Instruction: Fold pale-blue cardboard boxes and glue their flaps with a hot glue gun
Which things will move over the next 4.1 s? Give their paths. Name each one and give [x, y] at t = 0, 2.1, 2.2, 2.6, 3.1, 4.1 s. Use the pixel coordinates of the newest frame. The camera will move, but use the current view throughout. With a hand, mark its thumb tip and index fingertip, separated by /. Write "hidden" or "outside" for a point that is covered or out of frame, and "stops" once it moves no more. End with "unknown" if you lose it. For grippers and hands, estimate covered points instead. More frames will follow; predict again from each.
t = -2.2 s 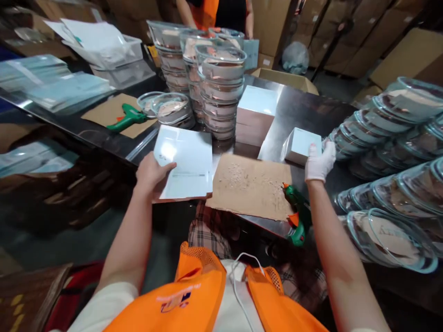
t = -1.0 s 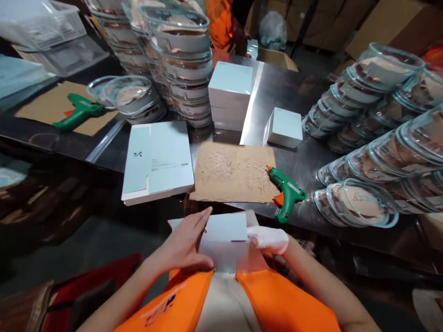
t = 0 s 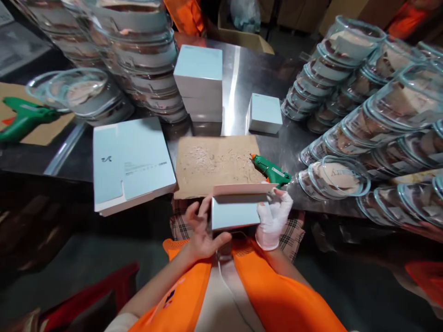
green hot glue gun: [272, 172] [282, 173] [273, 170] [271, 166] stops
pale-blue cardboard box: [239, 208] [231, 201] [230, 202] [235, 203] [230, 216] [238, 197]
left hand: [228, 233]/[211, 204] [222, 204]/[217, 194] [221, 204]/[215, 194] [222, 207]/[218, 196] [209, 199]/[210, 196] [220, 206]/[200, 177]
right hand: [258, 202]/[271, 191] [272, 182]/[264, 187] [273, 171]/[263, 181] [256, 176]/[255, 170] [246, 209]/[238, 190] [275, 216]/[272, 219]

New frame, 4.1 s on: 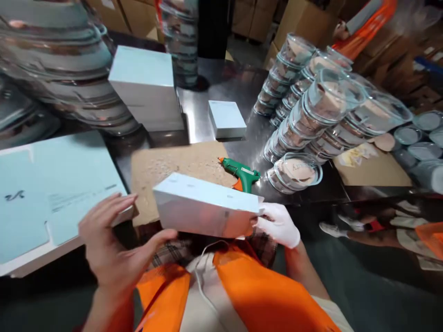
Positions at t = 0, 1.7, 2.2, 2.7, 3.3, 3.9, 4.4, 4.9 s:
green hot glue gun: [240, 172] [240, 172] [240, 172] [240, 172] [240, 170] [258, 164] [224, 215] hidden
pale-blue cardboard box: [206, 207] [229, 223] [219, 217] [207, 209] [201, 209] [190, 215] [199, 213] [191, 215]
clear lidded container with beige insert: [298, 172] hidden hidden [207, 205] hidden hidden hidden hidden
left hand: [184, 223]/[154, 195] [208, 245]/[205, 200] unknown

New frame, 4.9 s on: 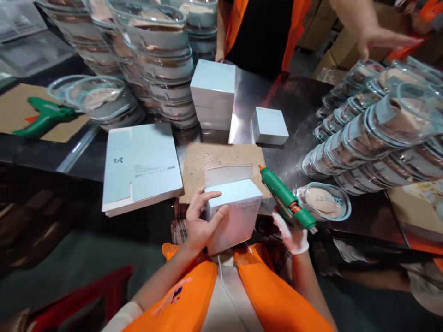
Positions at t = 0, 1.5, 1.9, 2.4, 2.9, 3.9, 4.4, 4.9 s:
pale-blue cardboard box: [233, 210] [237, 220] [245, 194] [276, 119] stops
pale-blue cardboard box: [141, 166] [141, 166] [141, 166] [141, 166] [141, 160] [217, 240] [240, 207] [250, 218]
left hand: [226, 205]/[220, 197] [223, 198]/[225, 197] [207, 184]/[204, 166] [158, 176]/[135, 161] [127, 157]/[105, 153] [205, 246]/[208, 208] [219, 225]/[213, 206] [238, 244]/[228, 212]

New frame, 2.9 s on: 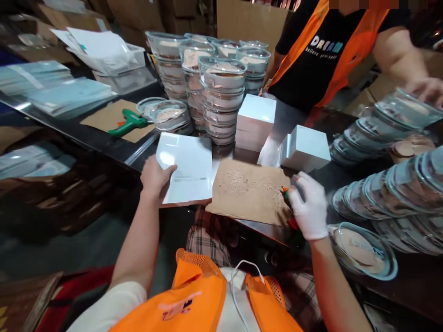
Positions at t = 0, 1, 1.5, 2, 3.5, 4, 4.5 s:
green hot glue gun: [289, 199] [289, 199] [289, 199] [289, 199] [294, 239] [301, 216] [306, 211]
pale-blue cardboard box: [185, 169] [234, 262] [260, 233] [269, 248] [251, 231] [252, 233] [258, 241]
left hand: [176, 165]/[162, 159] [222, 266]/[232, 226] [241, 247]/[237, 226] [258, 274]/[253, 236] [255, 231]/[251, 220] [245, 231]/[242, 218] [253, 231]/[248, 216]
right hand: [293, 187]/[296, 178] [262, 294]/[239, 286] unknown

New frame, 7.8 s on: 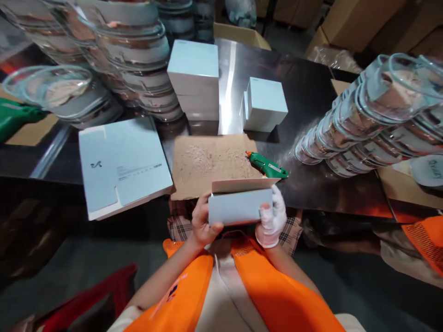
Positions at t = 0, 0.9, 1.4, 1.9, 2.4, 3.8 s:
green hot glue gun: [267, 166] [281, 170] [278, 173] [276, 176] [274, 179] [278, 180]
pale-blue cardboard box: [241, 205] [221, 205] [231, 204] [226, 204] [228, 208] [224, 208]
left hand: [219, 228]/[215, 205] [207, 200]/[206, 194] [230, 201]/[227, 195] [222, 201]/[218, 195] [212, 202]/[213, 196] [217, 194]/[212, 194]
right hand: [258, 204]/[260, 192] [277, 183]/[281, 186] unknown

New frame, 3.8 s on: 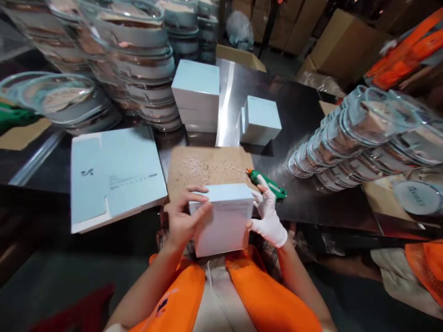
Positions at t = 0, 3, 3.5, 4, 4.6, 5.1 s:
pale-blue cardboard box: [222, 219] [253, 96] stops
pale-blue cardboard box: [118, 176] [118, 176] [118, 176] [115, 158] [193, 252] [222, 214]
left hand: [215, 203]/[210, 204] [208, 129]/[184, 104] [104, 162]/[77, 164] [58, 172]/[47, 159] [176, 257]/[180, 228] unknown
right hand: [245, 223]/[247, 195] [352, 140]/[363, 116] [420, 139]/[413, 122] [300, 204]/[311, 189] [222, 263]/[203, 264] [244, 250]/[256, 201]

